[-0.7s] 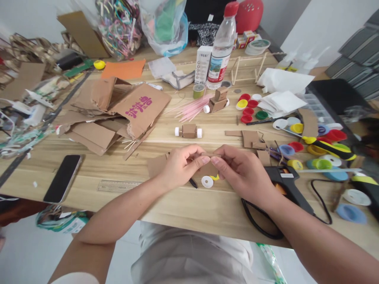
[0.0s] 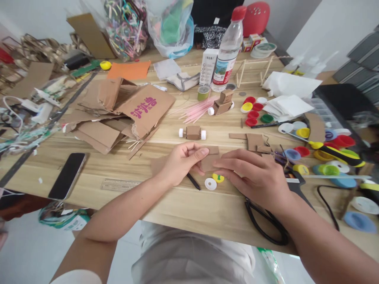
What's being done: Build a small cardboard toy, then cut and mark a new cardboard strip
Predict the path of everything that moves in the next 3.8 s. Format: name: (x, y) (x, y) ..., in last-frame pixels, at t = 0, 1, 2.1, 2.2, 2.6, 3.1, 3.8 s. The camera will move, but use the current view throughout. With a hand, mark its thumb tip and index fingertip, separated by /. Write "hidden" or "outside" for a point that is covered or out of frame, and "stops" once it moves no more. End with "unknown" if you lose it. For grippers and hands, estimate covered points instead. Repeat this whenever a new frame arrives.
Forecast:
small folded cardboard piece: (210, 159) (214, 160) (214, 157) (215, 158) (216, 157) (218, 158) (217, 161)
left hand: (218, 149)/(205, 156) (226, 157)/(201, 161) (231, 163)/(204, 166) (230, 162)/(204, 166) (228, 161)/(205, 167) (227, 165)/(207, 168) (228, 171)/(212, 176)
right hand: (219, 166)/(209, 166) (228, 166)/(215, 172) (222, 161)/(224, 168) (222, 160)/(224, 168) (222, 159)/(226, 169) (223, 159)/(230, 166) (220, 165)/(225, 183)

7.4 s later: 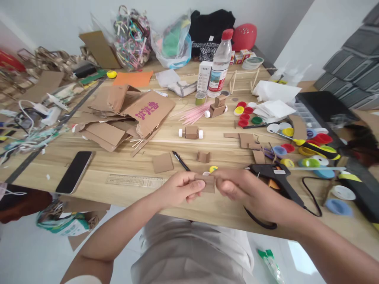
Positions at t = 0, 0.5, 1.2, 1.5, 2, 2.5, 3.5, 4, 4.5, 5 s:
small folded cardboard piece: (203, 157) (203, 157) hidden hidden hidden (202, 154) (209, 143) (213, 144) (215, 144) (216, 143)
small folded cardboard piece: (207, 183) (213, 167) (207, 158) (204, 156) (203, 153) (186, 146) (205, 142) hidden hidden hidden
left hand: (213, 182)/(199, 196) (209, 167)/(211, 169) (208, 164)/(199, 155) (203, 161)/(195, 149) (210, 162)/(203, 150) (185, 141)/(186, 146) (215, 137)/(208, 144) (216, 140)/(212, 144) (218, 136)/(212, 141) (219, 133)/(213, 138)
right hand: (219, 182)/(221, 197) (215, 161)/(213, 165) (204, 161)/(201, 157) (201, 159)/(199, 156) (200, 157)/(200, 155) (210, 157)/(204, 162) (219, 149)/(205, 160) (221, 142)/(213, 151) (221, 137)/(212, 145) (221, 133)/(214, 138)

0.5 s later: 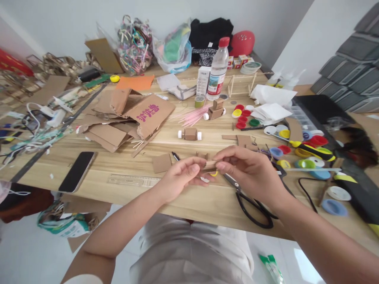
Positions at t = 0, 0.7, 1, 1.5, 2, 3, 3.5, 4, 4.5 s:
small folded cardboard piece: (203, 156) hidden hidden hidden (201, 155) (206, 143) (209, 145) stops
small folded cardboard piece: (210, 166) (204, 158) (201, 156) (200, 153) (184, 147) (202, 143) hidden hidden hidden
left hand: (205, 166)/(208, 168) (205, 163)/(196, 155) (200, 161)/(193, 150) (206, 162)/(200, 150) (183, 141)/(185, 146) (211, 137)/(206, 145) (211, 140)/(209, 145) (213, 136)/(209, 141) (215, 134)/(211, 139)
right hand: (210, 160)/(210, 164) (201, 161)/(199, 156) (198, 159)/(197, 156) (197, 156)/(197, 155) (209, 158)/(203, 163) (215, 149)/(202, 159) (216, 142)/(209, 151) (217, 137)/(208, 145) (217, 134)/(210, 139)

